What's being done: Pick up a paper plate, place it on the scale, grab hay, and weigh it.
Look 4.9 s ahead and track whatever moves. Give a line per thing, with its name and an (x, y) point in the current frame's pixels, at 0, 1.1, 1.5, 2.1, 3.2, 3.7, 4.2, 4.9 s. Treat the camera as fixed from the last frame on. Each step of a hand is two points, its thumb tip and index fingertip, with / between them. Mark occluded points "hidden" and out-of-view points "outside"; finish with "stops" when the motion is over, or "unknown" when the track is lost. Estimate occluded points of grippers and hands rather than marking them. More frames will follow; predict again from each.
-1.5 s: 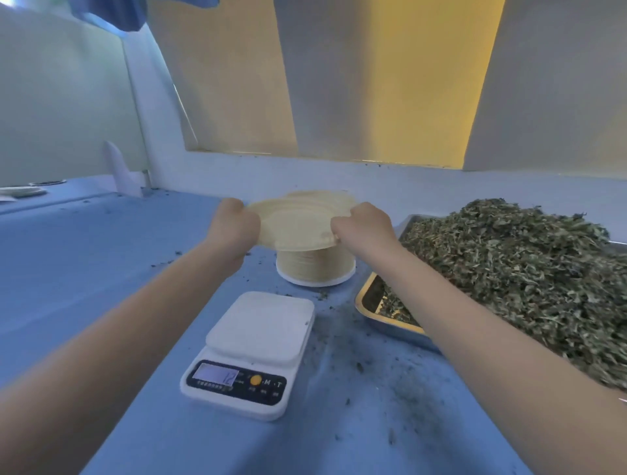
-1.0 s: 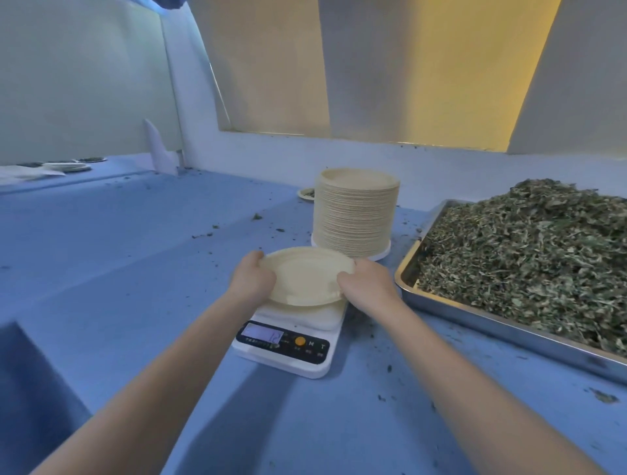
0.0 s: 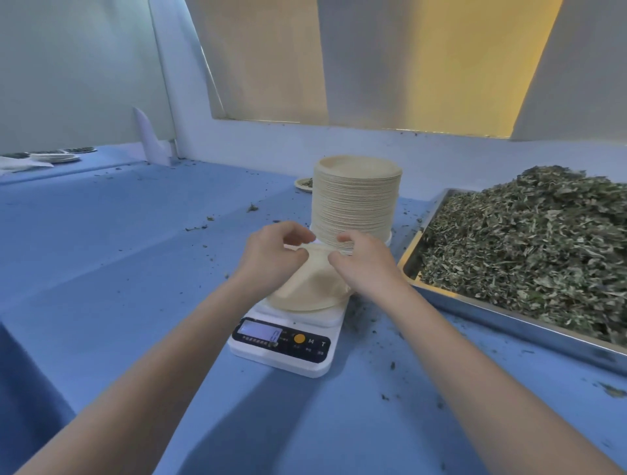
handful of dried hay: hidden (478, 275) (480, 288) (482, 276) (398, 216) (304, 275) stops
left hand: (300, 250)/(315, 238) (453, 294)/(456, 242) (457, 296)/(478, 268) (476, 298)/(480, 262) (390, 235)/(408, 216) (292, 242)/(305, 219) (286, 232)/(305, 222) (323, 238)/(346, 231)
right hand: (332, 248)/(336, 227) (505, 296)/(487, 265) (495, 310)/(476, 282) (484, 289)/(478, 261) (398, 227)/(389, 207) (310, 250)/(307, 224) (301, 247)/(294, 234) (331, 243)/(333, 238)

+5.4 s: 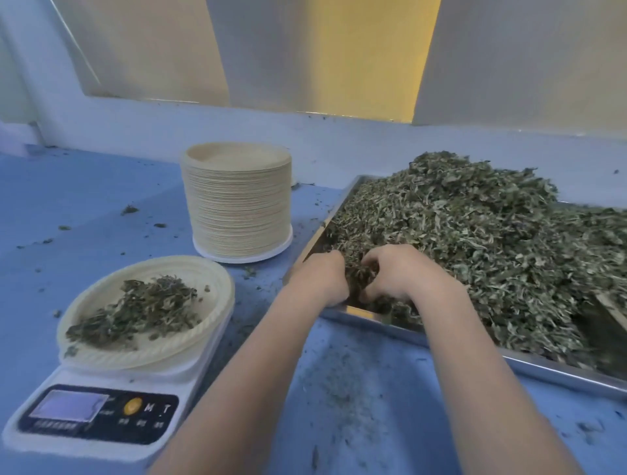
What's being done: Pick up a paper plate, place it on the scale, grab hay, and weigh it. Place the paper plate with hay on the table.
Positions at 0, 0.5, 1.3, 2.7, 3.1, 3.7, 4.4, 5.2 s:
beige paper plate: (147, 309) (147, 309) (147, 309) (158, 307) (109, 246) (185, 105) (316, 163) (321, 180)
handful of dried hay: (139, 310) (139, 310) (139, 310) (152, 305) (104, 240) (183, 95) (315, 160) (316, 177)
handful of dried hay: (358, 274) (360, 250) (164, 269) hidden hidden hidden hidden hidden
left hand: (333, 284)/(337, 264) (350, 274)/(353, 233) (143, 270)/(159, 239) (93, 286)/(112, 268) (29, 256)/(26, 254) (135, 96)/(120, 102) (264, 141)/(275, 148) (277, 175)/(289, 183)
right hand: (361, 300)/(359, 268) (353, 267)/(344, 243) (169, 268)/(157, 234) (185, 357)/(184, 246) (165, 270)/(195, 186) (225, 91)/(234, 114) (328, 168)/(339, 171) unknown

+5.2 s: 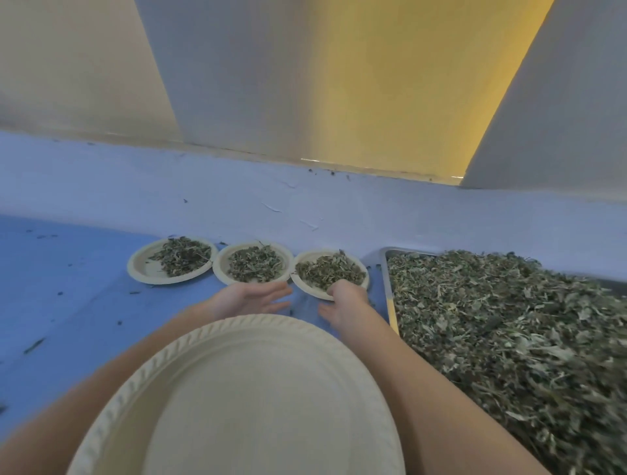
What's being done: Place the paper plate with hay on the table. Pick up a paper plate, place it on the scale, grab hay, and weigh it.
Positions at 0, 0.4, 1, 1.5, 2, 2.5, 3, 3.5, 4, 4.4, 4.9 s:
beige paper plate: (343, 280) (347, 295) stops
beige paper plate: (245, 416) (245, 416) (245, 416) (245, 416) (257, 443) (263, 461) hidden hidden hidden hidden hidden
handful of dried hay: (340, 275) (343, 289) stops
left hand: (278, 287)/(292, 285) (239, 205)/(273, 214) unknown

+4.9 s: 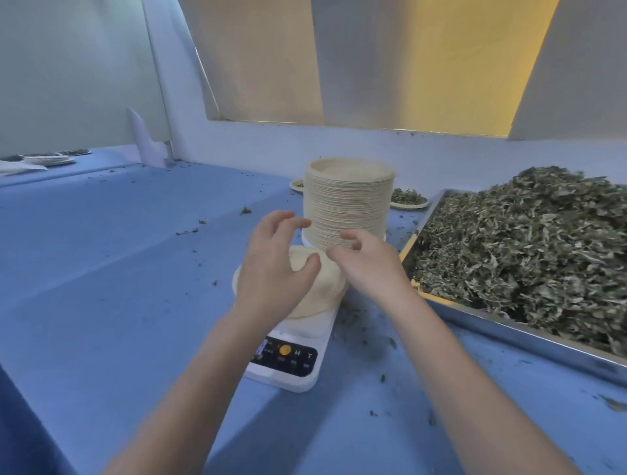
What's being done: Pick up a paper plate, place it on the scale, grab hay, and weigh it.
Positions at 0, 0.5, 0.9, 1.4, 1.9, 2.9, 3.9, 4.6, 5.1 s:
handful of dried hay: hidden (481, 258) (465, 278) (459, 282) (466, 269) (293, 272) (293, 277) stops
left hand: (312, 252)/(309, 222) (479, 275)/(458, 247) (463, 305)/(447, 258) (453, 306)/(456, 260) (460, 294)/(460, 255) (271, 269)/(287, 244) (242, 252)/(257, 243) (404, 239)/(423, 228) (437, 284)/(439, 282)
right hand: (332, 243)/(338, 225) (493, 270)/(484, 236) (464, 306)/(448, 256) (463, 308)/(450, 269) (466, 282)/(454, 258) (296, 276)/(286, 244) (289, 252)/(286, 238) (410, 252)/(404, 244) (444, 281)/(436, 284)

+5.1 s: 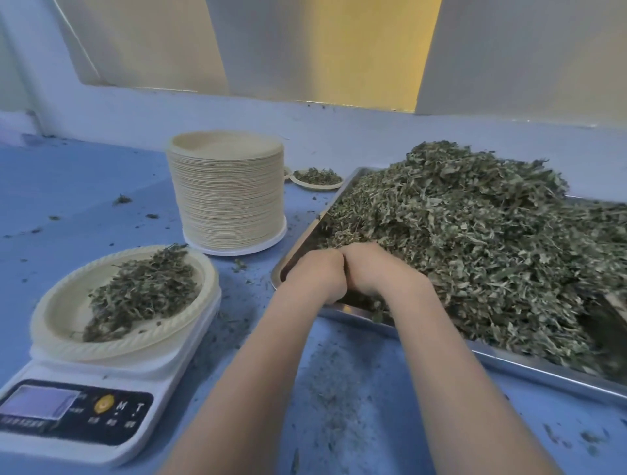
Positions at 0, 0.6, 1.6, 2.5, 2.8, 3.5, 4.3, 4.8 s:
small handful of dried hay: (346, 276) (252, 202) (131, 264) hidden hidden hidden hidden hidden
pinch of dried hay: hidden hidden hidden (145, 254) (124, 214) (148, 208) (301, 249) hidden
left hand: (333, 277)/(336, 274) (239, 215)/(262, 203) (67, 236)/(102, 223) (82, 233)/(115, 223) (74, 231)/(99, 223) (130, 212)/(144, 203) (276, 252)/(296, 227) (106, 208)/(129, 205)
right hand: (342, 272)/(336, 275) (245, 216)/(238, 211) (121, 237)/(127, 236) (114, 262)/(137, 259) (113, 205)/(117, 198) (141, 197)/(141, 192) (306, 251)/(295, 237) (114, 255)/(144, 225)

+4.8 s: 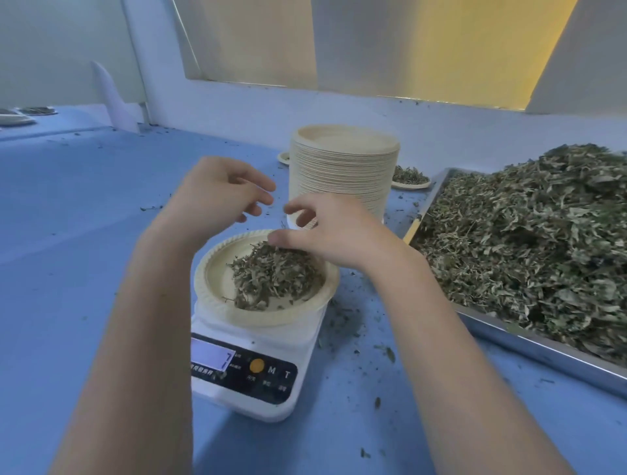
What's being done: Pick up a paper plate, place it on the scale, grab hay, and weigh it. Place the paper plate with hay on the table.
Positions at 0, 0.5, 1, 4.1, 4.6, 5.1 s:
beige paper plate: (266, 276) (266, 276) (257, 257) (274, 144) hidden hidden
handful of dried hay: (274, 274) (274, 274) (267, 252) (275, 143) hidden hidden
left hand: (257, 193)/(277, 191) (236, 210)/(253, 207) (193, 239)/(205, 229) unknown
right hand: (264, 235)/(279, 210) (266, 237)/(285, 209) (311, 303)/(305, 205) (297, 97)/(304, 97) (363, 109)/(351, 115) (355, 134)/(345, 139)

